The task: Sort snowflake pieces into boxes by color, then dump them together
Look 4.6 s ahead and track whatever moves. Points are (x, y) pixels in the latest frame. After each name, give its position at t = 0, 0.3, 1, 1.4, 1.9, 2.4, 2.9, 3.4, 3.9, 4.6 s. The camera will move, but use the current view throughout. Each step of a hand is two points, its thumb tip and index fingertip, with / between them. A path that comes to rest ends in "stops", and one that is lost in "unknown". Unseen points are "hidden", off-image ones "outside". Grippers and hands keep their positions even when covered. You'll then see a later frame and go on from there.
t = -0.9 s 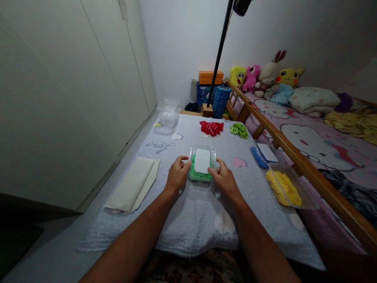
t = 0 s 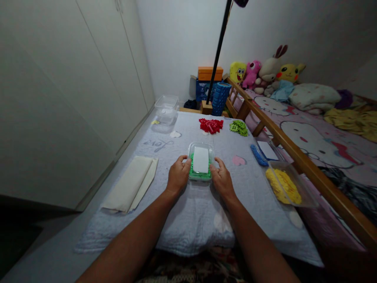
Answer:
clear lidded box of green snowflake pieces: (201, 163) (201, 163) (200, 163) (200, 163) (200, 163) (195, 155) (191, 138) (190, 134) stops
left hand: (191, 160)/(190, 159) (191, 160)/(191, 159) (191, 161)/(190, 159) (191, 162)/(190, 159) (191, 162)/(190, 159) (186, 154)/(185, 153) (183, 136)/(183, 136) (185, 138)/(179, 132) (181, 137)/(179, 132) (181, 137)/(180, 133)
right hand: (210, 165)/(212, 159) (212, 164)/(212, 159) (211, 165)/(211, 159) (211, 164)/(211, 159) (210, 165)/(211, 159) (214, 163)/(214, 156) (218, 160)/(216, 153) (232, 131)/(243, 127) (235, 126)/(246, 121) (232, 139)/(233, 133)

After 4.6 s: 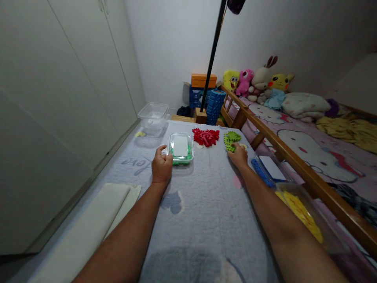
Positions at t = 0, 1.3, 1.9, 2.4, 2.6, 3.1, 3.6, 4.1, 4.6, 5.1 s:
pile of lime green snowflake pieces: (232, 141) (216, 179) (216, 179) (220, 172) (220, 172) (220, 173) (212, 184) (211, 185) (203, 193) (204, 195)
left hand: (170, 155)/(169, 149) (170, 154)/(168, 148) (170, 154)/(168, 148) (170, 154)/(167, 148) (170, 154)/(167, 148) (170, 154)/(167, 148) (170, 155)/(167, 148) (170, 152)/(167, 149) (167, 152)/(169, 152) (168, 152)/(170, 156)
right hand: (230, 152)/(231, 145) (224, 137)/(231, 131) (226, 147)/(229, 142) (225, 142)/(227, 144) (223, 140)/(231, 134) (225, 150)/(225, 146) (217, 161)/(214, 159) (216, 159)/(212, 156) (210, 166)/(206, 164) (193, 155)/(193, 153)

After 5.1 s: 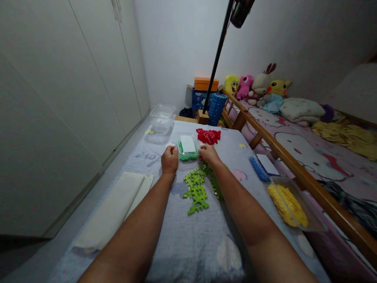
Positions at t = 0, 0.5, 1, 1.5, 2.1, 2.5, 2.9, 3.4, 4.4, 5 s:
clear lidded box of green snowflake pieces: (188, 147) (212, 139) (231, 146) (232, 144) (243, 142) (247, 142) (248, 143) (248, 143) (251, 144) (251, 144)
pile of lime green snowflake pieces: (203, 185) (203, 185) (203, 185) (203, 185) (203, 185) (203, 185) (203, 185) (203, 185) (209, 183) (209, 177)
left hand: (176, 148)/(177, 151) (175, 148)/(178, 151) (175, 148)/(177, 151) (176, 148)/(177, 150) (177, 150)/(178, 150) (177, 150)/(178, 150) (177, 150)/(178, 150) (177, 151)/(178, 150) (204, 192)/(198, 166) (209, 199)/(203, 170)
right hand: (198, 151)/(198, 150) (224, 147)/(223, 143) (243, 153)/(242, 148) (223, 149)/(225, 147) (242, 145)/(241, 144) (247, 145)/(246, 144) (250, 147)/(248, 146) (251, 147)/(248, 146) (217, 173)/(220, 166) (218, 165)/(216, 161)

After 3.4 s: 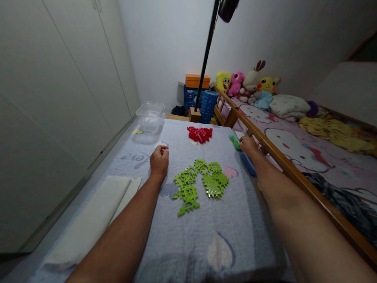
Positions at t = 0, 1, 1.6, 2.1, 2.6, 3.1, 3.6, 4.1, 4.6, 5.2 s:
pile of lime green snowflake pieces: (200, 183) (201, 183) (201, 178) (207, 178) (208, 179) (204, 182) stops
clear hinged plastic box: (151, 113) (151, 113) (151, 113) (151, 113) (151, 113) (151, 113) (152, 113) (153, 111) (163, 140) (165, 164)
left hand: (167, 150)/(168, 150) (195, 191)/(189, 165) (200, 198)/(194, 169) (202, 177)/(198, 163) (206, 167)/(202, 163) (167, 139)/(167, 132) (156, 130)/(157, 124) (157, 132)/(158, 124) (164, 169)/(167, 159) (171, 195)/(170, 191)
right hand: (242, 144)/(239, 143) (209, 171)/(211, 164) (208, 164)/(208, 159) (213, 165)/(209, 161) (212, 164)/(209, 165) stops

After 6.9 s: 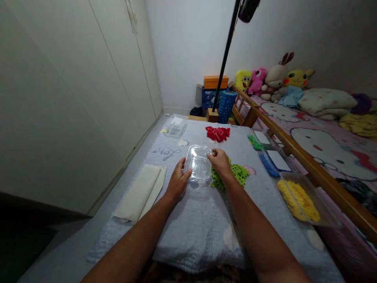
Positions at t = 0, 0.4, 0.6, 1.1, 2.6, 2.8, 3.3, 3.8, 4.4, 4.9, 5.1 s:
left hand: (191, 169)/(187, 158) (189, 170)/(186, 158) (190, 171)/(186, 158) (190, 169)/(186, 158) (201, 178)/(194, 161) (202, 178)/(194, 162) (199, 174)/(194, 161) (174, 161)/(177, 156) (175, 164)/(178, 167) (172, 169)/(175, 167) (174, 172)/(176, 169)
right hand: (209, 155)/(209, 152) (208, 155)/(209, 149) (209, 153)/(208, 148) (210, 150)/(210, 142) (211, 164)/(209, 145) (210, 165)/(208, 145) (210, 168)/(208, 145) (206, 168)/(208, 146) (208, 166)/(208, 151) (223, 162)/(220, 155) (234, 165)/(234, 162)

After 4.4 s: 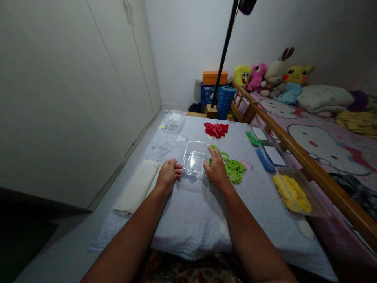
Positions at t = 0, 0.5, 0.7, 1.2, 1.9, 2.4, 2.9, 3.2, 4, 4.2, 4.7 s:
lime green snowflake piece: hidden hidden hidden hidden (203, 158) (197, 165) (197, 168) stops
lime green snowflake piece: hidden hidden hidden hidden hidden hidden hidden (223, 157) (195, 164) (191, 167) (191, 167)
left hand: (174, 160)/(176, 162) (171, 164)/(174, 162) (172, 167)/(175, 164) (181, 163)/(176, 155) (182, 151)/(181, 149) (188, 153)/(187, 150) (187, 156)/(186, 151) (187, 156)/(184, 151) (185, 155)/(186, 155) stops
right hand: (206, 162)/(206, 147) (220, 157)/(218, 151) (232, 161)/(232, 157) (230, 165)/(232, 157) (206, 155)/(203, 155) (196, 163)/(195, 163) (225, 153)/(221, 152) (226, 160)/(223, 159) (198, 168)/(198, 168) (199, 166)/(198, 166) (213, 151)/(214, 146)

